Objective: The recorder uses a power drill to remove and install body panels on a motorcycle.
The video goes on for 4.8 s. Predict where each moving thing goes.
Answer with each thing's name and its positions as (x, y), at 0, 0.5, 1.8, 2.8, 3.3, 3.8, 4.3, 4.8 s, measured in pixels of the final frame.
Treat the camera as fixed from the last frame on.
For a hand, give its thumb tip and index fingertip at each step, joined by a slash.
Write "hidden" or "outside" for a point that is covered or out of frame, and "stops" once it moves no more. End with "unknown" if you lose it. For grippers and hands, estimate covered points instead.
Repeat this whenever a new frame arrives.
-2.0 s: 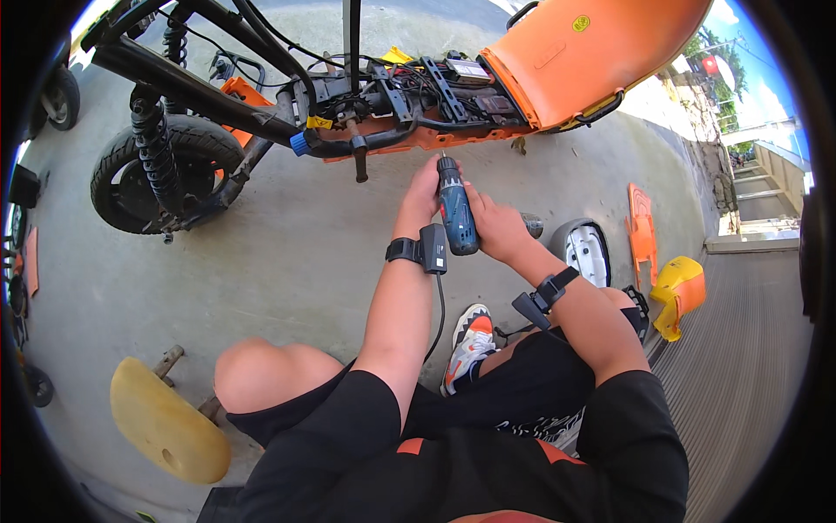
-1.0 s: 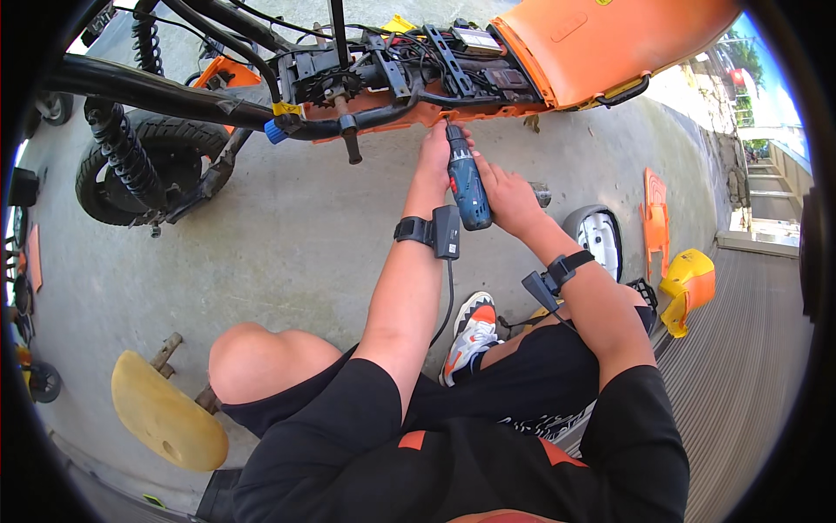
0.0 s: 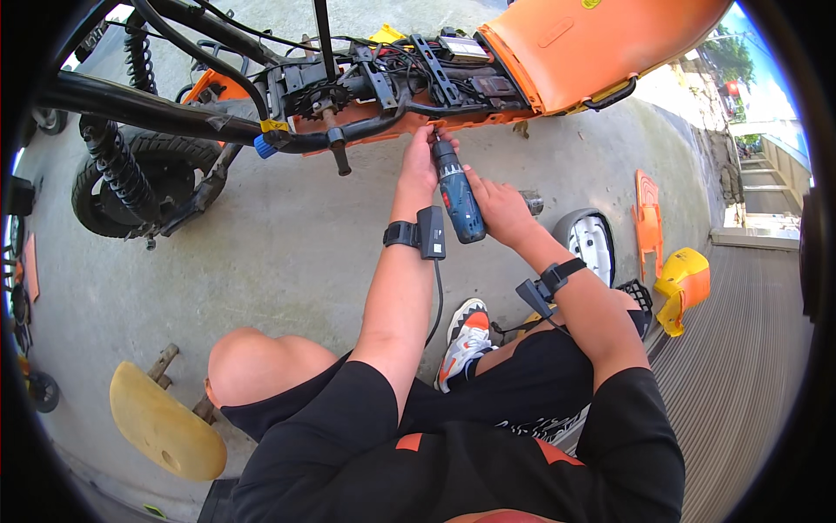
blue cordless drill: (458, 197) (489, 206) (510, 182) (530, 200) (602, 238) (599, 256) (507, 196) (418, 239)
left hand: (428, 125)/(440, 129) (444, 135)/(453, 138) (485, 126)/(497, 141) (493, 128)/(500, 136) (525, 232)/(528, 241) (575, 309)/(570, 313) (481, 156)/(519, 168) (419, 219)/(412, 217)
right hand: (483, 208)/(469, 167) (512, 221)/(499, 177) (525, 195)/(519, 154) (552, 206)/(534, 166) (624, 248)/(617, 204) (615, 277)/(612, 229) (537, 225)/(528, 186) (437, 205)/(445, 181)

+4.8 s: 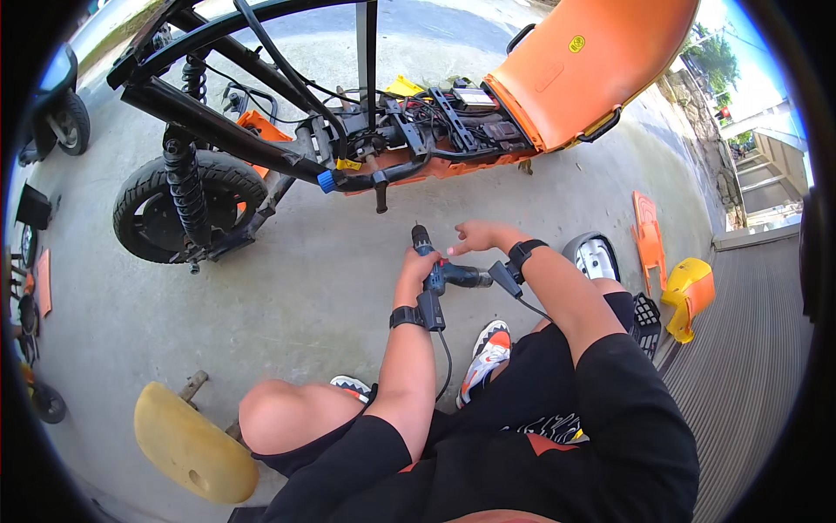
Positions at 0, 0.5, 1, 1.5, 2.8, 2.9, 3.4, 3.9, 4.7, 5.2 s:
blue cordless drill: (440, 269) (416, 298) (407, 298) stops
orange notched underbody panel: (438, 169) (436, 168) (429, 169) (422, 174) (427, 169) (428, 170) (411, 174) (437, 197) (633, 202) (586, 217)
left hand: (440, 252)/(432, 251) (406, 286)/(391, 286) (404, 137)/(399, 123) (299, 28)/outside (291, 39)/outside (287, 42)/outside (284, 47)/outside (284, 42)/outside (272, 20)/(275, 3) (221, 30)/(217, 13)
right hand: (455, 237)/(460, 216) (457, 156)/(450, 159) (442, 161)/(437, 160) (434, 173)/(428, 173) (373, 178)/(366, 176) (371, 180)/(365, 179) (377, 189)/(371, 184) (425, 223)/(420, 217) (664, 224)/(656, 220) (607, 230)/(602, 231)

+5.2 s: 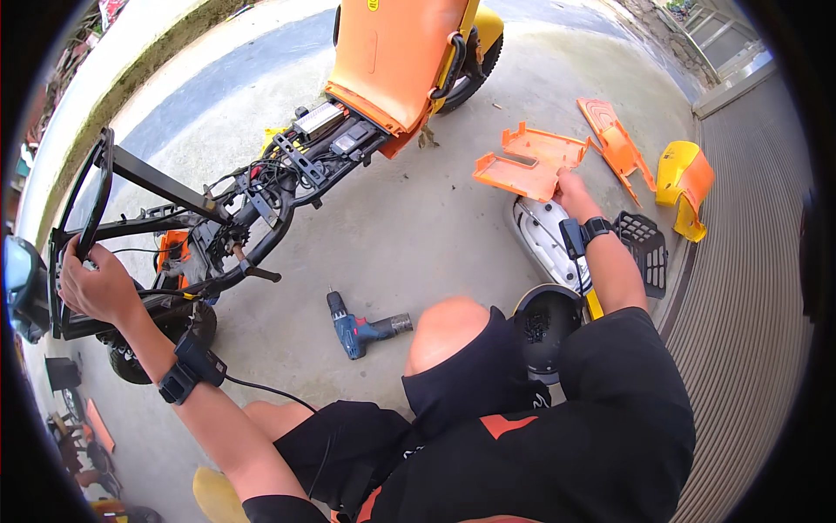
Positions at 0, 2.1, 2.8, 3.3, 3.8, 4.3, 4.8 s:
orange notched underbody panel: (529, 163) (557, 130) stops
right hand: (561, 167)/(557, 169) (562, 333)/(564, 330) (420, 107)/(427, 112) (405, 122)/(411, 129) (395, 129)/(404, 123) (414, 116)/(430, 99) unknown

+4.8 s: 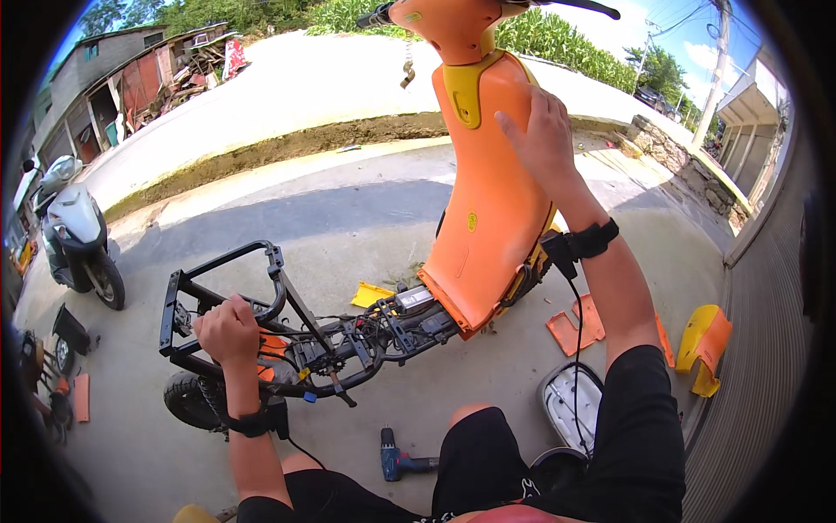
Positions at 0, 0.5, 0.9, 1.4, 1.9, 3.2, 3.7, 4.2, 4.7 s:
right hand: (505, 117)/(531, 93) (458, 82)/(491, 63) (458, 62)/(495, 67) (469, 75)/(501, 56) (470, 63)/(497, 70) (479, 69)/(494, 52) (493, 58)/(501, 49) (501, 43)/(504, 42) (505, 43)/(507, 42)

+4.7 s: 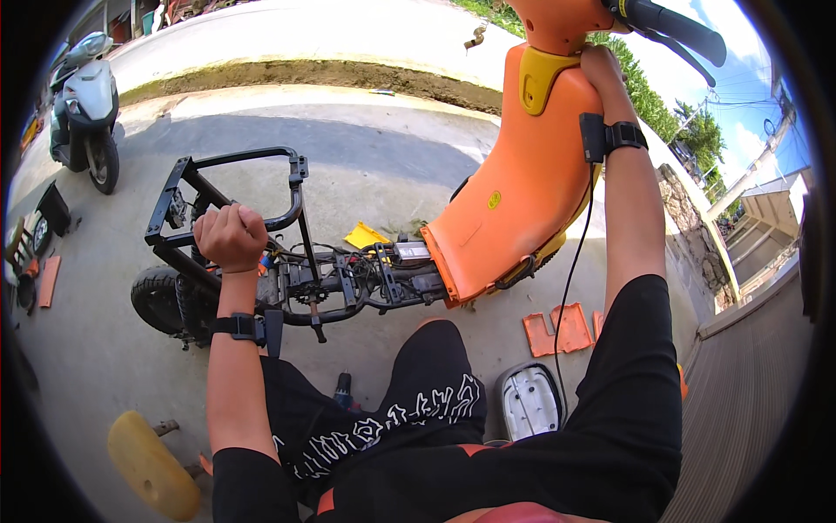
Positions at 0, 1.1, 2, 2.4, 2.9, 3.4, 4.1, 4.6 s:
small yellow cover: (538, 80) (538, 80) (524, 70) (530, 74) (470, 77) (528, 291) (561, 425) (557, 458)
left hand: (242, 207)/(242, 218) (244, 207)/(244, 219) (244, 207)/(243, 219) (245, 206)/(243, 217) (241, 208)/(240, 218) (237, 201)/(231, 215) (211, 191)/(198, 198) (206, 180)/(195, 190)
right hand: (582, 49)/(583, 49) (583, 47)/(583, 48) (566, 48)/(569, 61) (538, 50)/(546, 72) (454, 69)/(464, 84) (517, 287)/(514, 283) (563, 423)/(558, 422) (567, 458)/(563, 457)

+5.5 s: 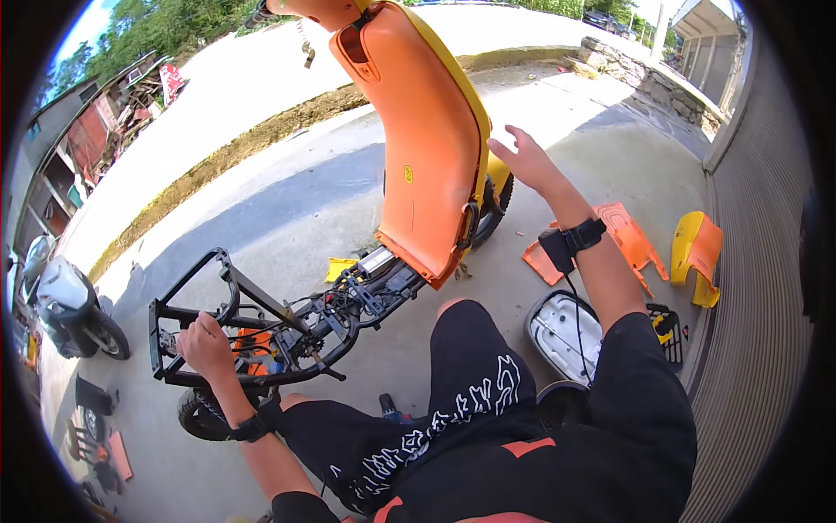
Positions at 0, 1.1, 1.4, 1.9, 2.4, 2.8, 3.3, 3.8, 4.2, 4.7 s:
yellow front fairing: (479, 115) (484, 117) (488, 113) (488, 113) (488, 113) (483, 106) (482, 96) (485, 116) hidden hidden
right hand: (502, 146)/(521, 133) (468, 73)/(468, 69) (470, 143)/(488, 137) (452, 172)/(477, 170) (457, 177)/(477, 175) (479, 139)/(496, 124) (482, 128)/(497, 120) (490, 138)/(500, 145) (415, 283)/(429, 281) (422, 434)/(411, 407)

